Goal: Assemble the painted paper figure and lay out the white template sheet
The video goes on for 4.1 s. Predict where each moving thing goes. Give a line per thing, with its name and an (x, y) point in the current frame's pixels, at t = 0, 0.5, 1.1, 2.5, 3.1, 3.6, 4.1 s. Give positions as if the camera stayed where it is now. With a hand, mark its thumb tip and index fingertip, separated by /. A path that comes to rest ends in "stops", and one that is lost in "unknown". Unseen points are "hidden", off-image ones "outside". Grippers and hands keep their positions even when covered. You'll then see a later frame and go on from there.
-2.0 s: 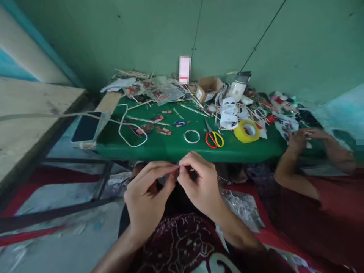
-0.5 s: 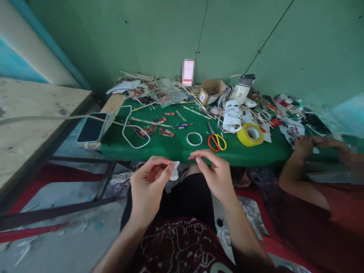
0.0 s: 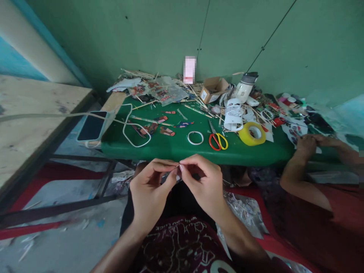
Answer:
pink and brown paper figure piece: (178, 170) (182, 171) (182, 170) (172, 164) (169, 167) (170, 168) (169, 176)
white tape backing strip: hidden hidden hidden (198, 166) (185, 145) stops
left hand: (177, 169)/(176, 171) (180, 173)/(180, 178) (180, 172)/(181, 177) (169, 158)/(164, 161) (165, 162)/(160, 164) (170, 174)/(172, 162) (167, 165)/(167, 172)
right hand: (182, 167)/(180, 167) (185, 169)/(187, 174) (185, 168)/(190, 173) (204, 165)/(203, 168) (178, 174)/(185, 180) (175, 172)/(175, 183) (173, 179)/(174, 190)

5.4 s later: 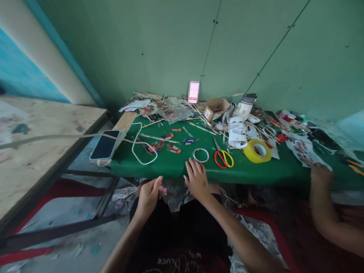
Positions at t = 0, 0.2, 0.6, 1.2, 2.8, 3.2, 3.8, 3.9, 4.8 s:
pink and brown paper figure piece: (164, 190) (174, 174) (179, 150) (179, 149) (170, 151) stops
blue and purple paper piece: (190, 141) (190, 141) (190, 141) (190, 141) (188, 141) (188, 141) (185, 141) (180, 143) (176, 137)
dark red paper figure body: (152, 148) (152, 148) (152, 148) (152, 148) (157, 136) (143, 145) (150, 148) (151, 148) (161, 147)
left hand: (163, 176)/(161, 193) (172, 162)/(170, 172) (178, 151)/(179, 149) (177, 150)/(179, 149) (164, 128)/(155, 130) (141, 135)/(139, 137) (150, 149)/(149, 145) (150, 149)/(149, 144) (164, 137)/(165, 139)
right hand: (187, 177)/(185, 165) (186, 196)/(177, 188) (202, 173)/(199, 172) (195, 145)/(193, 138) (191, 142)/(189, 140) (192, 142)/(190, 141) (183, 143)/(182, 144) (178, 144)/(178, 145) (176, 132)/(171, 138)

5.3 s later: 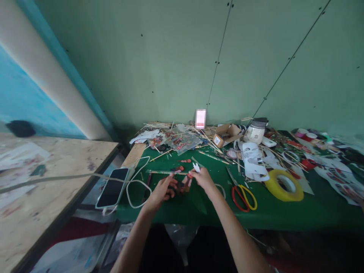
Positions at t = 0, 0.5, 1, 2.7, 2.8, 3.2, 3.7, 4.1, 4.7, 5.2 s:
pink and brown paper figure piece: (179, 189) (179, 189) (179, 189) (177, 182) (177, 187) (190, 180) (201, 175) (201, 176) (190, 182) (177, 189)
blue and purple paper piece: (196, 168) (185, 167) hidden (192, 169) stops
dark red paper figure body: (172, 190) (163, 185) (162, 182) (180, 179) (181, 185) (176, 192) (172, 194) (173, 194) (178, 188) (181, 189)
small orange paper piece: (186, 161) (184, 163) (182, 165) (185, 178) (185, 184) hidden hidden hidden hidden hidden
left hand: (175, 175)/(177, 183) (163, 180)/(168, 179) (160, 174)/(162, 178) unknown
right hand: (190, 172)/(190, 175) (184, 166)/(185, 164) (181, 169)/(182, 164) (176, 185)/(177, 186) (175, 189)/(176, 191) (192, 177)/(194, 185) (204, 176)/(206, 177) (206, 175)/(207, 179) (197, 182)/(197, 187) (193, 184)/(193, 184)

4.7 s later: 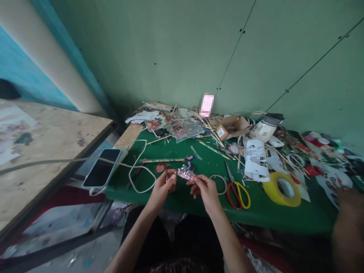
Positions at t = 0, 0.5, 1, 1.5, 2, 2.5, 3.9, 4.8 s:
pink and brown paper figure piece: (185, 174) (171, 180) (162, 181) (163, 181) (165, 182) (167, 183) (176, 182) (164, 180)
dark red paper figure body: (172, 180) (175, 182) (165, 184) (168, 182) (170, 183) (170, 186) (176, 188) (162, 189)
brown paper limb with pink band: (187, 174) (187, 174) (187, 174) (187, 174) (187, 174) (192, 191) (180, 186) (171, 181)
left hand: (176, 175)/(176, 173) (170, 173)/(166, 182) (162, 172)/(164, 173) (163, 174)/(163, 183) (165, 174)/(165, 176) (169, 176)/(167, 184) (174, 179)/(175, 187) (161, 173)/(168, 176)
right hand: (194, 177)/(193, 181) (189, 179)/(188, 178) (204, 176)/(204, 171) (195, 181)/(192, 181) (215, 192)/(210, 190) (193, 199)/(190, 186) (177, 180)/(181, 182) (191, 164)/(187, 155)

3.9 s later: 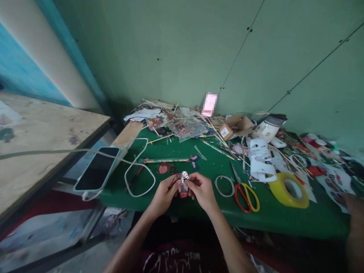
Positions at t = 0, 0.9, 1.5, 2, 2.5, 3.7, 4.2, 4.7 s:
pink and brown paper figure piece: (184, 182) (171, 181) (176, 179) (181, 177) hidden (179, 178) (181, 178) (190, 181)
blue and purple paper piece: (193, 160) (194, 159) (194, 161) (198, 163) (180, 174) (175, 176) stops
dark red paper figure body: (183, 190) (168, 190) (182, 174) (181, 184) hidden (181, 182) (182, 183) (190, 186)
brown paper limb with pink band: (187, 187) (178, 182) (182, 178) (187, 174) hidden hidden hidden hidden
left hand: (182, 179)/(181, 188) (168, 173)/(174, 176) (187, 168)/(180, 169) (173, 164)/(169, 165) unknown
right hand: (184, 180)/(188, 182) (196, 163)/(192, 154) (197, 165)/(198, 165) (194, 164)/(193, 165) (179, 177)/(179, 173) (190, 187)/(189, 178) (191, 188)/(187, 180) (199, 187)/(197, 178)

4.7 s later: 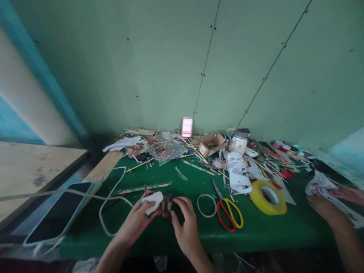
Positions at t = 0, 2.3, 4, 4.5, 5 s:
blue and purple paper piece: (153, 202) (171, 196) stops
white template sheet: (123, 143) hidden (140, 145) (139, 146) (140, 148)
right hand: (175, 209)/(172, 199) (176, 197)/(174, 192) stops

